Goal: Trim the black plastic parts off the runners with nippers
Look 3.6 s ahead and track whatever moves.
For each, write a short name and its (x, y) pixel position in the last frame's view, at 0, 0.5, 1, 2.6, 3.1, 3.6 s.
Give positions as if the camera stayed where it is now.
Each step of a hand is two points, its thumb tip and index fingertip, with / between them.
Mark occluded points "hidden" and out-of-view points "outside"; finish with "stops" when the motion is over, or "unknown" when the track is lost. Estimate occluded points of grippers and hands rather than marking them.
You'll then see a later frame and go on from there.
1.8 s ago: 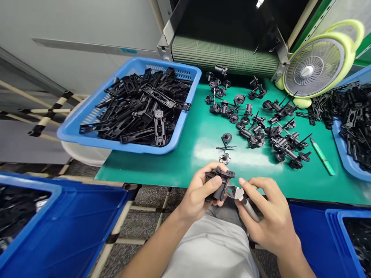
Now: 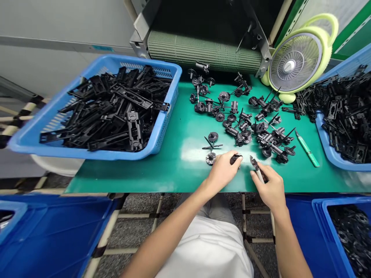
metal nippers with pale handles: (257, 169) (241, 194) (239, 198) hidden hidden hidden
black plastic bracket: (235, 159) (232, 159) (232, 159) (242, 165) hidden hidden
black plastic bracket: (217, 183) (221, 183) (219, 192) (237, 169) hidden hidden
left hand: (243, 158)/(242, 161) (226, 159)/(227, 178) (226, 164)/(226, 186) (239, 177)/(239, 165) outside (189, 195)/(185, 178)
right hand: (253, 172)/(252, 164) (244, 197)/(239, 180) (242, 202)/(234, 183) unknown

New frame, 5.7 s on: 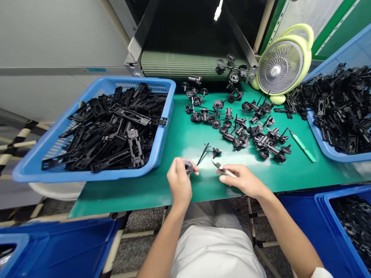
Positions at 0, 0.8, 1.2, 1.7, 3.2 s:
metal nippers with pale handles: (224, 170) (251, 171) (244, 194) (241, 206) (264, 154)
black cross-shaped plastic runner: hidden (221, 145) (234, 170) (234, 184) hidden
black plastic disc: hidden (207, 162) (208, 187) (203, 191) hidden
black plastic disc: hidden (218, 157) (226, 185) (221, 196) hidden
right hand: (221, 177)/(220, 177) (247, 177)/(239, 170) (237, 201)/(229, 191) (234, 216)/(232, 216) (265, 152)/(254, 152)

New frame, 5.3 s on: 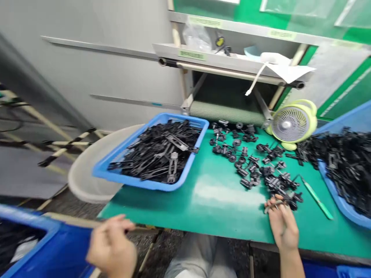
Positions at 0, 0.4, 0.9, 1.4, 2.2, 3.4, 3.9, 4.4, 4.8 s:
metal nippers with pale handles: (277, 204) (280, 202) (281, 202) (274, 207) (262, 201) (276, 206) (276, 205) (274, 206) (248, 235)
black cross-shaped plastic runner: hidden hidden (223, 154) (232, 163) (237, 197) (229, 193) (237, 193) (225, 180) (225, 180)
black plastic bracket: hidden hidden (215, 147) (219, 155) (221, 201) (226, 179) (218, 187) (206, 186) (220, 217)
black plastic bracket: hidden hidden hidden (245, 175) (251, 196) hidden (224, 194) (214, 186) (231, 223)
black plastic disc: hidden hidden hidden hidden (240, 213) hidden (236, 206) (223, 191) (223, 191)
black plastic disc: hidden hidden hidden hidden (231, 184) hidden (237, 183) (226, 172) (226, 172)
right hand: (281, 205)/(278, 197) (284, 204)/(278, 196) (285, 204)/(279, 197) (267, 207)/(267, 200) (258, 204)/(256, 202) (277, 210)/(272, 203) (277, 210)/(272, 203) (271, 213)/(267, 203) (250, 242)/(244, 219)

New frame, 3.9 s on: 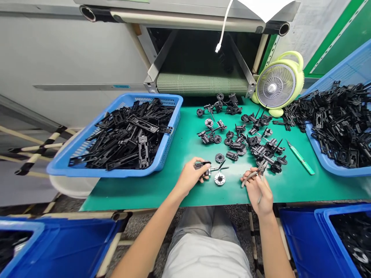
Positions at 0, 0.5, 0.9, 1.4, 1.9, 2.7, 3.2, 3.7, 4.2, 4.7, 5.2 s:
metal nippers with pale handles: (257, 172) (255, 173) (224, 204) (228, 204) (249, 178) (231, 210) (231, 210) (263, 178) (270, 175) hidden hidden
black cross-shaped plastic runner: (220, 168) (206, 157) stops
black plastic bracket: (199, 164) (182, 166) (193, 194) (193, 194) (200, 197) (212, 202) (214, 205) (215, 184) (230, 173) outside hidden
black plastic bracket: (206, 170) (192, 164) (206, 197) (207, 198) (221, 169) (221, 171) (221, 171) (221, 171) (234, 169) hidden hidden
black plastic disc: (220, 179) (206, 167) stops
black plastic disc: (220, 158) (207, 149) stops
left hand: (212, 164)/(207, 163) (197, 160)/(195, 155) (204, 189)/(208, 187) (208, 191)/(212, 190) (227, 169)/(227, 170) (220, 178)/(219, 195) (220, 182)/(218, 197) (218, 169)/(216, 179) (233, 178)/(235, 170) outside (102, 232)/(110, 219)
right hand: (257, 176)/(253, 171) (251, 180)/(248, 172) (226, 209)/(218, 191) (234, 211)/(224, 193) (244, 180)/(242, 171) (235, 212)/(226, 194) (239, 215)/(229, 199) (253, 182)/(252, 174) (261, 177)/(263, 170) unknown

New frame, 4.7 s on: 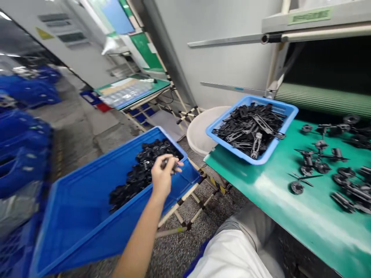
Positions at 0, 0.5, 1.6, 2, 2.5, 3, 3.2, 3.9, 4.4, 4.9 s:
metal nippers with pale handles: hidden hidden (336, 252) (334, 252) (333, 244) (318, 206) (363, 232) (367, 264) (345, 262) (348, 263)
black cross-shaped plastic runner: (304, 178) (304, 178) (342, 224) (337, 228) (335, 219) (319, 185) (319, 185) (335, 214) (360, 235) (358, 239)
black plastic disc: (297, 188) (297, 188) (315, 214) (313, 219) (315, 214) (298, 180) (294, 189) hidden hidden hidden
black plastic disc: (307, 170) (307, 170) outside outside (366, 227) (341, 195) (341, 195) (320, 203) (337, 223) (334, 226)
left hand: (185, 162)/(184, 162) (223, 180)/(226, 174) (312, 192)/(316, 213) (306, 196)/(314, 215) (310, 195)/(315, 212) (295, 168)/(296, 180) (303, 180)/(297, 188) (327, 206)/(320, 202) (332, 215)/(318, 217) (331, 222)/(314, 222)

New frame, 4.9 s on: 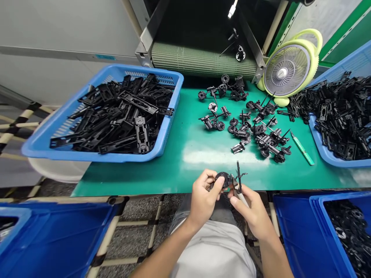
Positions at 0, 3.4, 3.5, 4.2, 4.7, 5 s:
metal nippers with pale handles: (240, 195) hidden (265, 162) (271, 158) (254, 184) (241, 197)
black plastic bracket: (238, 148) (238, 148) (238, 148) (215, 152) (230, 167) (226, 178)
left hand: (224, 177)/(218, 183) (107, 188)/(112, 180) (204, 175)/(206, 164) (225, 147)/(216, 147) (231, 160)/(235, 164) (225, 169)/(230, 177)
right hand: (230, 198)/(228, 198) (272, 163)/(266, 159) (272, 161)/(266, 156) (274, 160)/(267, 156) (245, 189)/(244, 175) (238, 201)/(236, 179)

